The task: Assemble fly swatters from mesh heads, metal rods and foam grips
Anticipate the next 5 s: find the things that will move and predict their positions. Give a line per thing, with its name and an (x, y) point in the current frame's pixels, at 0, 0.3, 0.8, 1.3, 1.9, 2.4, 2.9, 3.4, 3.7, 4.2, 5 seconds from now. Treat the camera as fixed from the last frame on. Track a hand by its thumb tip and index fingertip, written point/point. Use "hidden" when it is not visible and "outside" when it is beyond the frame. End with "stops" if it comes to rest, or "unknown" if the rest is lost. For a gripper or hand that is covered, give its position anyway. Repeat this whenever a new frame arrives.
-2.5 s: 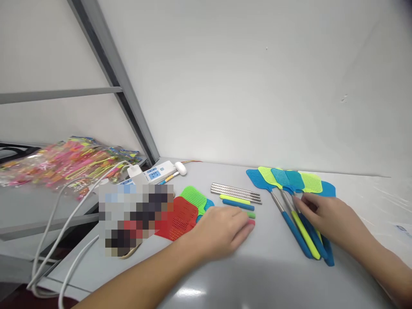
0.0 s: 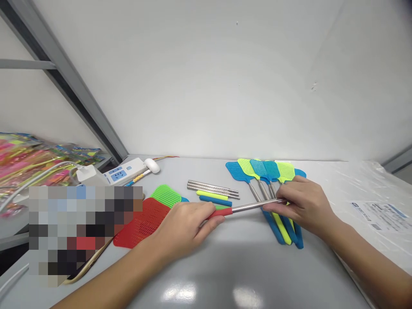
red foam grip: (214, 214) (224, 228) (222, 224) (225, 226) hidden hidden hidden hidden hidden hidden hidden
telescopic metal rod: (256, 205) (252, 223) (246, 220) (242, 223) (236, 214) (188, 178) (194, 187) (210, 198) (214, 201) (225, 208) (233, 213)
red mesh swatter head: (144, 223) (144, 223) (144, 223) (144, 223) (144, 223) (157, 238) (173, 254) (189, 278) (208, 283) (273, 180) (281, 187)
left hand: (220, 218)/(208, 226) (229, 233)/(215, 240) (226, 230)/(216, 236) (229, 231)/(218, 239) (218, 226)/(214, 226) (181, 190)/(182, 189) (191, 196)/(190, 196) (202, 206)/(198, 207) (205, 209)/(200, 212) (218, 217)/(220, 216) (220, 226)/(223, 224)
right hand: (265, 206)/(286, 209) (248, 229)/(270, 230) (246, 225)/(259, 228) (259, 216)/(259, 231) (257, 212)/(252, 198) (171, 271)/(159, 244) (188, 294)/(193, 264) (194, 298)/(206, 247) (224, 292)/(231, 272) (288, 184)/(271, 179) (278, 188)/(283, 207)

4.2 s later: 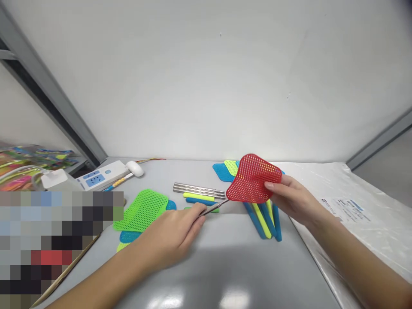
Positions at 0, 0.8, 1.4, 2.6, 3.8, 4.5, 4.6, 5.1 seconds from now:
red foam grip: hidden hidden hidden hidden (173, 255) (164, 271) (163, 273) (155, 287)
telescopic metal rod: (210, 209) (218, 215) (219, 217) (218, 213) (216, 224) (216, 219) (214, 221) (207, 237)
red mesh swatter head: (254, 179) (262, 186) (268, 186) (268, 185) (266, 188) (266, 190) (263, 192) (252, 197)
left hand: (203, 219)/(206, 217) (206, 227)/(209, 225) (207, 229)/(209, 232) (212, 223)/(216, 232) (207, 230)/(214, 253) (210, 229)/(210, 241) (211, 229)/(210, 241) (215, 228)/(211, 251)
right hand: (266, 183)/(252, 179) (258, 187)/(264, 205) (260, 189)/(267, 213) (263, 190)/(272, 223) (258, 196)/(269, 226) (251, 198)/(264, 223) (248, 200)/(261, 226) (245, 201)/(260, 227)

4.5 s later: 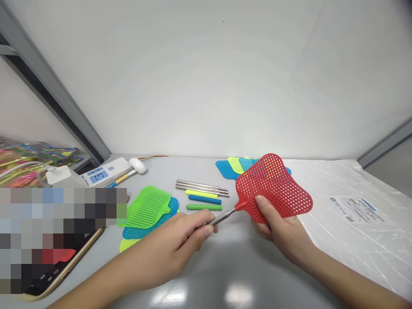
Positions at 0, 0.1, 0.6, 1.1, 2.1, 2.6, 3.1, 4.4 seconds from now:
red foam grip: (165, 270) (163, 273) (155, 288) (149, 290) hidden hidden hidden hidden
telescopic metal rod: (219, 218) (217, 220) (209, 237) (220, 223) (249, 188) (269, 192) (273, 174) (286, 173)
red mesh swatter head: (272, 189) (269, 190) (256, 196) (281, 170) (355, 148) (384, 151) outside outside
left hand: (213, 229)/(213, 240) (214, 228)/(213, 241) (218, 227)/(213, 251) (215, 225)/(215, 250) (195, 216)/(194, 223) (214, 224)/(204, 234) (189, 206)/(180, 213) (178, 192)/(167, 201)
right hand: (256, 197)/(270, 223) (253, 199)/(267, 227) (249, 200)/(265, 227) (268, 188)/(269, 211) (301, 159)/(289, 168) (264, 190)/(256, 213) (310, 156)/(299, 166) (300, 164)/(287, 172)

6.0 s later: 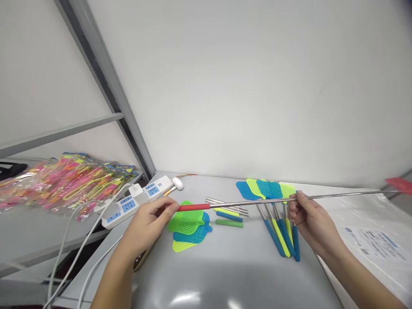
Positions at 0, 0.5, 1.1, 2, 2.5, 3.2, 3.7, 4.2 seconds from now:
red foam grip: (192, 208) (159, 257) (198, 278) (150, 256) (165, 255) (199, 260) (191, 244) (199, 241)
telescopic metal rod: (290, 199) (279, 241) (301, 256) (259, 257) (256, 257) (264, 258) (249, 242) (255, 242)
red mesh swatter head: (402, 186) outside outside (408, 263) (366, 260) (344, 253) (330, 235) (341, 244)
left hand: (180, 205)/(178, 214) (150, 236)/(151, 252) (200, 264)/(198, 276) (153, 236)/(142, 252) (158, 235)/(153, 255) (187, 238)/(188, 259) (187, 227)/(183, 244) (192, 224)/(192, 241)
right hand: (297, 193)/(291, 201) (276, 233)/(273, 236) (265, 255)/(259, 261) (362, 248)/(346, 253) (334, 246)/(325, 255) (305, 249)/(289, 251) (324, 248)/(301, 246) (328, 241)/(330, 264)

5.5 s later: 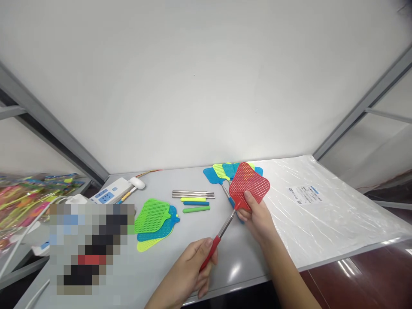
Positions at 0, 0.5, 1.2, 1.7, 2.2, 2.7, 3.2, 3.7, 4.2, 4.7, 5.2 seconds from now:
red foam grip: (210, 253) (222, 236) (238, 213) (246, 202) (243, 198) (241, 198) (241, 200) hidden hidden hidden (244, 210)
telescopic metal rod: (227, 223) (230, 216) (230, 204) (239, 189) (237, 185) (235, 185) (235, 187) stops
red mesh swatter head: (248, 186) (247, 178) (218, 174) (228, 169) (228, 170) (226, 171) (226, 171) stops
green foam grip: (196, 209) (196, 209) (196, 209) (196, 209) (196, 209) (196, 209) (196, 209) (196, 209) (196, 209) (196, 211) (215, 230)
telescopic metal rod: (193, 192) (193, 192) (193, 192) (193, 192) (193, 192) (193, 192) (193, 192) (193, 192) (190, 193) (226, 201) (239, 222)
left hand: (210, 236)/(216, 260) (223, 228)/(227, 246) (225, 187)/(225, 198) (239, 195)/(241, 196) (236, 203)/(241, 200) (234, 204)/(240, 197) (234, 205)/(241, 196) (194, 223)/(202, 216) (185, 242)/(193, 230) (191, 226)/(196, 212) (213, 233)/(217, 232)
right hand: (246, 191)/(247, 201) (238, 194)/(239, 203) (235, 218)/(230, 222) (248, 205)/(248, 205) (243, 199)/(244, 202) (243, 198)/(245, 203) (242, 199)/(243, 201) (216, 198)/(217, 200) (191, 192)/(193, 194) (229, 204)/(230, 204) (253, 223)/(247, 219)

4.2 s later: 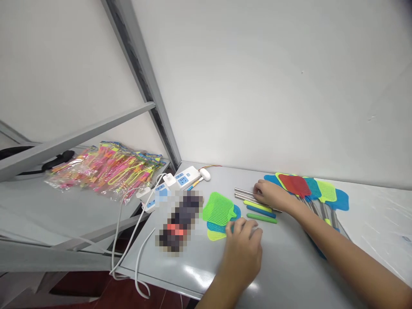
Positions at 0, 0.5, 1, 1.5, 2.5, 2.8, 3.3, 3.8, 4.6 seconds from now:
green foam grip: (261, 217) (262, 216) (287, 244) (284, 262) (244, 257) (240, 253) hidden hidden hidden
telescopic metal rod: (254, 194) (307, 218) (329, 251) (336, 276) (261, 262) (251, 256) (208, 239) (218, 235) (303, 241)
green mesh swatter head: (219, 209) (219, 209) (219, 209) (219, 209) (219, 209) (219, 209) (216, 210) (239, 193) (360, 241)
left hand: (256, 244)/(264, 235) (261, 230)/(267, 218) (291, 249)/(295, 249) (288, 276)/(290, 267) (237, 264)/(244, 266) (233, 259)/(237, 267) (203, 261)/(207, 267) (217, 255)/(222, 257) (289, 249)/(287, 247)
right hand: (256, 193)/(257, 196) (315, 224)/(310, 222) (355, 261)/(338, 251) (369, 287)/(348, 271) (269, 266)/(273, 270) (253, 259)/(258, 261) (216, 209)/(223, 196) (239, 189)/(237, 187) (385, 253)/(361, 236)

